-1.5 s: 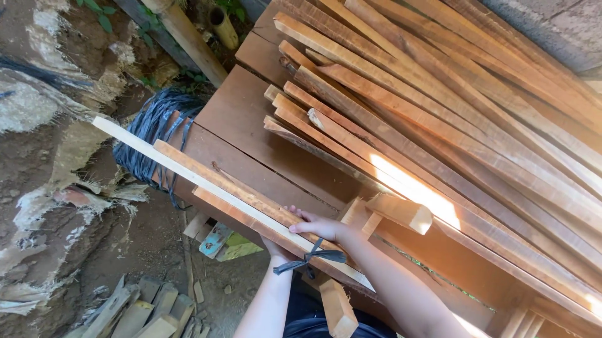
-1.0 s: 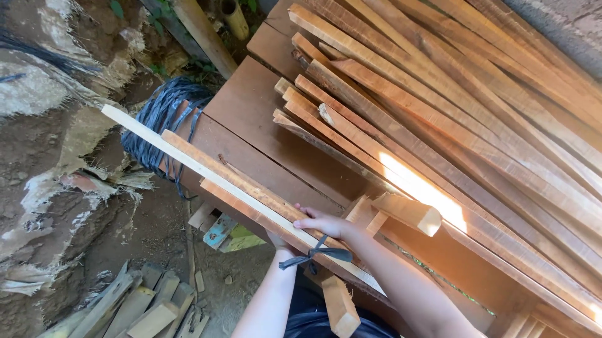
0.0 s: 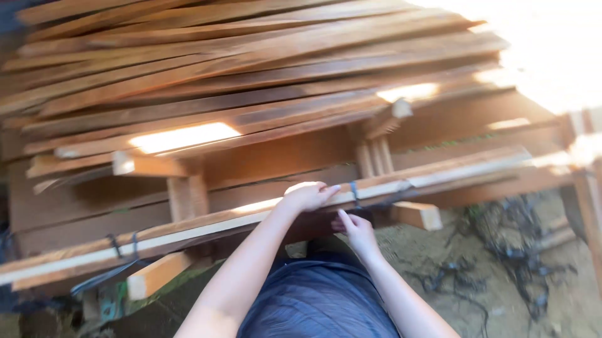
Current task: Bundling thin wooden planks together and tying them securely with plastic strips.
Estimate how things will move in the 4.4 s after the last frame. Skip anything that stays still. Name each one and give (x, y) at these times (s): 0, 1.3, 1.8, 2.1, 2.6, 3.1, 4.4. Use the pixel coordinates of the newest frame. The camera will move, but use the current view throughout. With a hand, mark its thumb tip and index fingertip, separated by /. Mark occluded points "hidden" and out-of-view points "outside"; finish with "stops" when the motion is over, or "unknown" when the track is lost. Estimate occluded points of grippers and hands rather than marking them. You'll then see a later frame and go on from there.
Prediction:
tied bundle of thin wooden planks: (246, 218) (256, 222) (254, 221) (252, 220) (247, 223) (232, 212) (249, 218)
left hand: (339, 187)/(327, 190) (358, 212)/(350, 189) (306, 223)/(312, 193) (305, 221)/(310, 194) (240, 240)/(250, 244) (215, 206)/(225, 217) (363, 188)/(350, 173)
right hand: (334, 212)/(333, 218) (347, 225)/(350, 231) (342, 214)/(336, 196) (336, 221)/(335, 195) (275, 220)/(283, 200) (263, 228)/(266, 185) (372, 200)/(369, 209)

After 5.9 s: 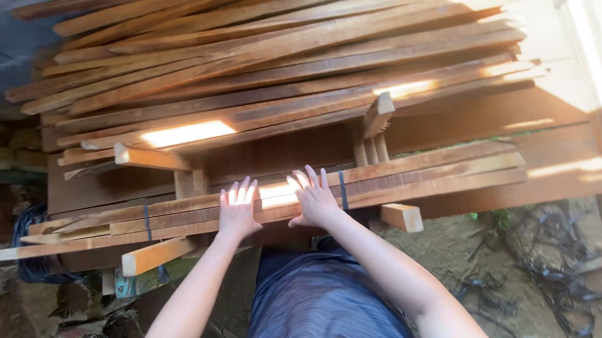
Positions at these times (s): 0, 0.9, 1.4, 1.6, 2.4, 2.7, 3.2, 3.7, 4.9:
tied bundle of thin wooden planks: (243, 207) (217, 214) (209, 211) (191, 211) (192, 213) (206, 208) (223, 208) (229, 214) (229, 213)
left hand: (260, 230)/(253, 182) (228, 211)/(223, 192) (70, 244)/(79, 253) (66, 226)/(90, 240) (70, 225)/(107, 232) (167, 273)/(176, 272) (224, 227)/(228, 219) (239, 235)/(240, 232) (346, 185)/(330, 190)
right hand: (291, 228)/(292, 181) (244, 204)/(253, 184) (117, 221)/(143, 205) (108, 222)/(141, 214) (118, 218)/(124, 206) (212, 199)/(230, 178) (222, 200)/(250, 182) (249, 227)/(256, 194) (363, 187)/(341, 190)

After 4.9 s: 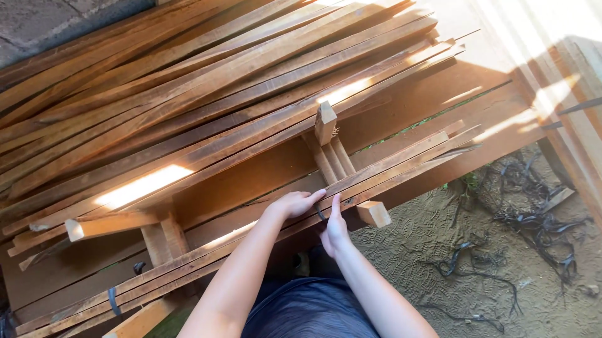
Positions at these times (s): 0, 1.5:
tied bundle of thin wooden planks: (218, 252) (204, 261)
left hand: (326, 191)/(313, 198) (186, 279)/(208, 271)
right hand: (342, 189)/(323, 196) (203, 255)/(234, 241)

